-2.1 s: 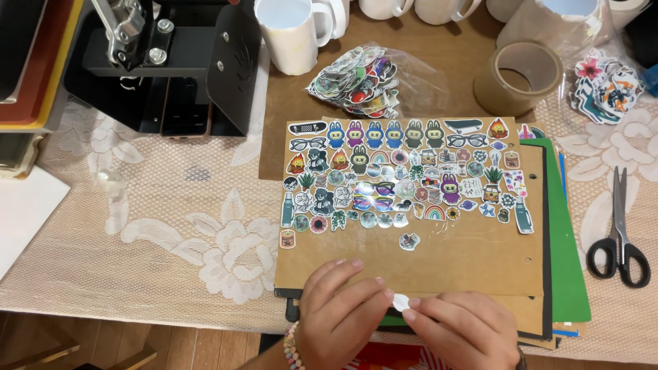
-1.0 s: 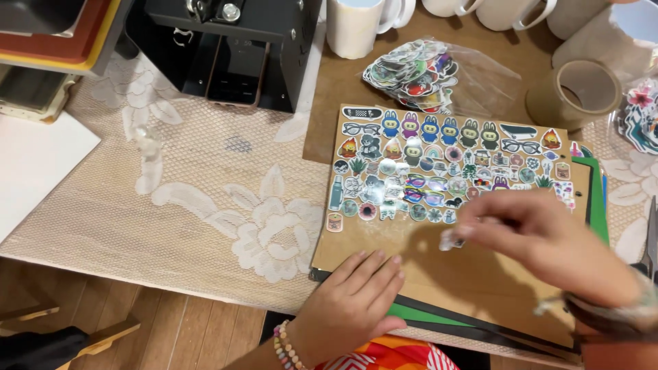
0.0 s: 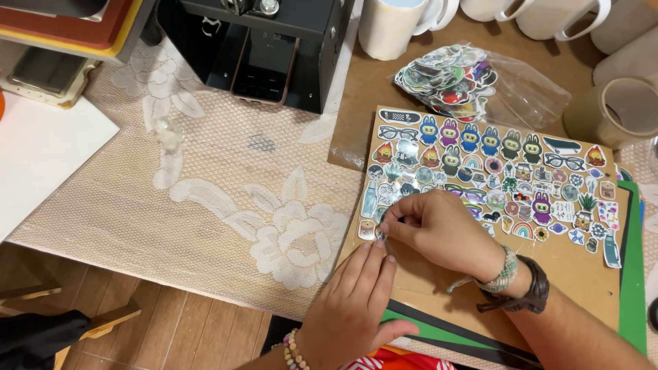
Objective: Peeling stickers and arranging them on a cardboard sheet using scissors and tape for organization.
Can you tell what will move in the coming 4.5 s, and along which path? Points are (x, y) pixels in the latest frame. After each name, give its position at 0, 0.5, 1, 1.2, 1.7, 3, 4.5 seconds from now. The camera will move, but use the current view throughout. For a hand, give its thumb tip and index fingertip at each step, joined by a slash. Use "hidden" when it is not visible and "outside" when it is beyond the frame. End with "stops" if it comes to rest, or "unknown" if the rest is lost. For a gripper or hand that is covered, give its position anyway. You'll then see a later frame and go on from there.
clear packing tape roll: (615, 113) (615, 113) (615, 113) (615, 113) (615, 113) outside (626, 291)
left hand: (424, 334)/(393, 260) (422, 332)/(391, 260) (424, 332)/(403, 259) (419, 322)/(397, 258) (417, 308)/(400, 238) (370, 281)/(348, 228) (570, 345)/(598, 333)
right hand: (385, 223)/(390, 239) (388, 228)/(388, 234) (395, 237)/(403, 228) (476, 257)/(481, 239) (655, 163)/(654, 127) outside (579, 313)/(560, 299)

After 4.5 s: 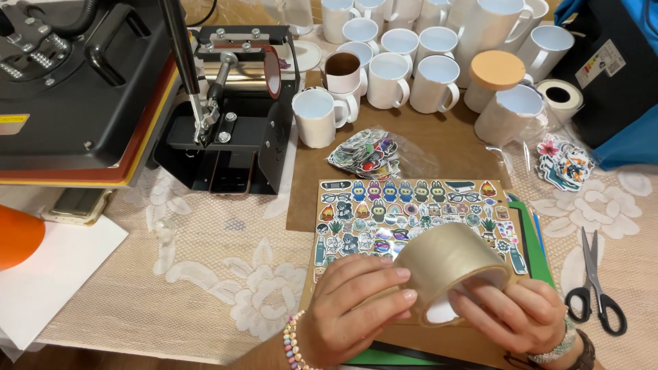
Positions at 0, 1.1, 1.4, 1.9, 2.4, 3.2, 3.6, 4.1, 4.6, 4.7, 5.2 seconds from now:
clear packing tape roll: (452, 269) (418, 295) (411, 281) (412, 292) (411, 295) (382, 295) (381, 290) (384, 277) (384, 270) stops
black-handled scissors: (593, 284) (593, 284) (593, 284) (593, 284) (593, 284) (593, 284) (589, 276) (628, 311) (458, 258) (449, 254) (427, 255)
left hand: (406, 307)/(409, 292) (375, 288)/(378, 291) (367, 284)/(370, 283) (374, 269)/(367, 241) (381, 257)/(377, 262) (403, 248)/(405, 255) (406, 244)/(400, 256) (408, 220)/(413, 230) (404, 205)/(412, 217) stops
right hand: (468, 303)/(453, 295) (420, 343)/(428, 318) (406, 336)/(422, 310) (399, 342)/(417, 319) (402, 342)/(430, 330) (575, 288)/(585, 272) (587, 297)/(603, 270) (617, 307)/(620, 304) (500, 302)/(495, 264) (494, 295)/(488, 258) (478, 292)/(471, 255)

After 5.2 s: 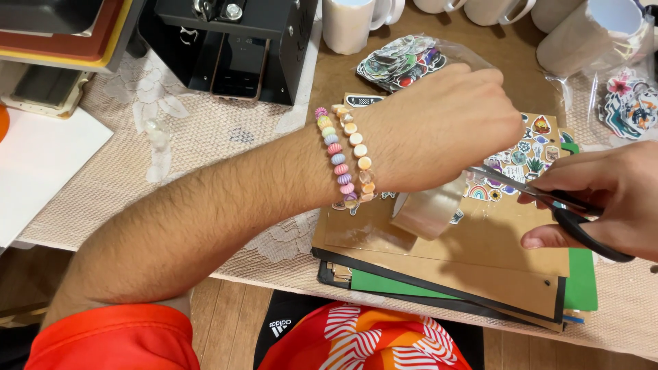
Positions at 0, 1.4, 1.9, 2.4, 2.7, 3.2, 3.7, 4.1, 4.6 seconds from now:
clear packing tape roll: (429, 211) (435, 211) (448, 212) (457, 210) (471, 207) (454, 197) stops
black-handled scissors: (545, 197) (541, 194) (656, 212) (653, 229) stops
strip of clear tape: hidden (529, 88) (518, 83) (507, 82) (503, 84) (509, 81) stops
left hand: (468, 136)/(476, 149) (463, 185)/(509, 88) (467, 178)/(502, 90) (458, 173)/(494, 89) stops
right hand: (525, 245)/(522, 204) (529, 231)/(538, 189) (613, 184)/(633, 161) unknown

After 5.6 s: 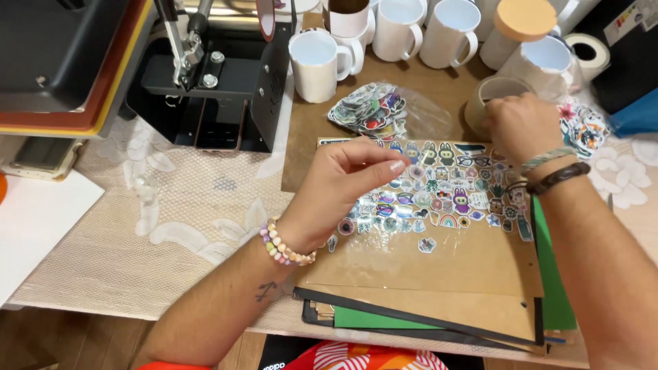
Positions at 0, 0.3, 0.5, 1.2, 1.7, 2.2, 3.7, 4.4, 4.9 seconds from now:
strip of clear tape: (413, 164) (439, 177) (446, 181) (456, 183) (451, 175) (473, 191) (462, 201) (466, 206) (476, 210)
left hand: (402, 169)/(406, 162) (423, 178)/(423, 175) (432, 181)/(429, 179) (445, 181)/(439, 181) (403, 177)/(401, 169) (428, 194)/(447, 201) (444, 196)/(443, 198) (445, 191)/(441, 205) (466, 223)/(471, 194)
right hand: (487, 119)/(497, 123) (471, 122)/(478, 109) (448, 202)/(466, 183) (469, 192)/(466, 192) (502, 184)/(503, 175) (503, 204)/(505, 191) (482, 209)/(496, 201) (494, 221)/(493, 219) (482, 217)/(499, 211)

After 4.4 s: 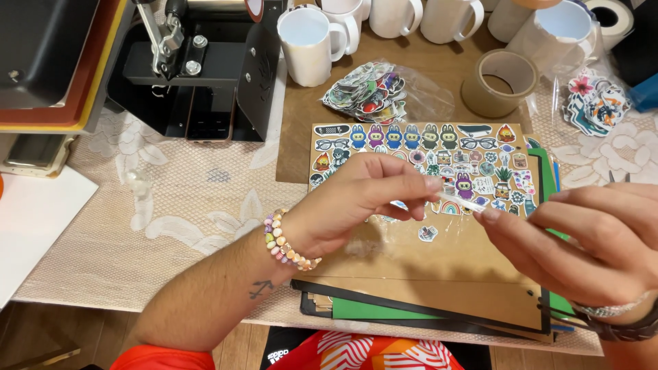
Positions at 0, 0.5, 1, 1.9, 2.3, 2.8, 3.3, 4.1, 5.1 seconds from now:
black-handled scissors: (619, 178) (619, 178) (619, 178) (619, 178) (619, 178) (627, 222) (633, 245) (474, 251) (469, 232)
strip of clear tape: (461, 201) (471, 207) (465, 184) (457, 200) (459, 205) (423, 211) (431, 210) (464, 205) (465, 180)
left hand: (437, 187)/(433, 201) (458, 222)/(464, 190) (449, 187)/(447, 180) (451, 213)/(449, 146) (447, 206)/(452, 200) (412, 218)/(414, 210) (423, 218)/(422, 209) (456, 206)/(461, 204) (442, 201)/(449, 182)
right hand: (491, 218)/(490, 215) (479, 213)/(497, 207) (500, 205)/(513, 168) (480, 210)/(492, 203) (592, 224)/(599, 185) (609, 260)/(622, 237) (611, 261)/(625, 251) (428, 284)/(445, 256) (449, 229)/(467, 221)

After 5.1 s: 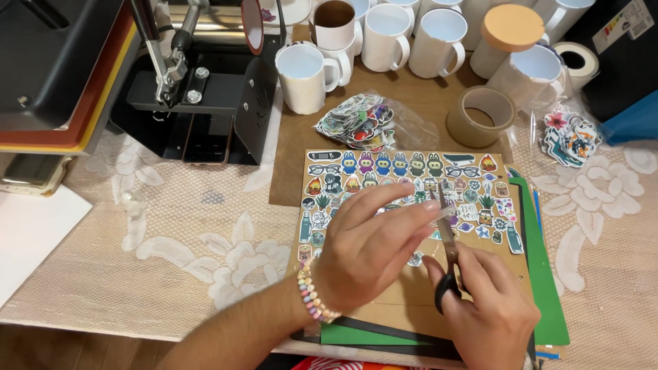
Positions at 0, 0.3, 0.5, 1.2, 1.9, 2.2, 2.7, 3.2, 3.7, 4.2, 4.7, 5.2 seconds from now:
black-handled scissors: (450, 257) (452, 254) (449, 257) (591, 229) (595, 237) stops
small rounded dark-patterned sticker: (415, 259) (415, 259) (415, 259) (415, 259) (412, 254) (408, 253) (421, 246) (419, 246) (421, 244) (421, 248) (423, 249) (404, 270)
strip of clear tape: (444, 209) (453, 204) (449, 203) (360, 208) (360, 212) (357, 214) hidden hidden hidden hidden hidden hidden
left hand: (424, 228)/(429, 210) (428, 220)/(443, 204) (434, 221)/(434, 195) (346, 216)/(344, 191) (354, 225)/(351, 210) (354, 229)/(351, 214) (389, 279)/(398, 264) (400, 291)/(432, 301) (399, 283)/(433, 290) (398, 293)/(411, 256) (404, 294)/(429, 285) (395, 270)/(378, 210)
right hand: (435, 254)/(451, 245) (443, 250)/(460, 241) (446, 253)/(462, 238) (580, 256)/(581, 235) (417, 266)/(410, 252) (421, 260)/(415, 249) (434, 254)/(430, 220) (429, 262)/(436, 218) (428, 260)/(440, 211) (425, 258)/(434, 216) (427, 258)/(439, 224) (422, 302)/(416, 277)

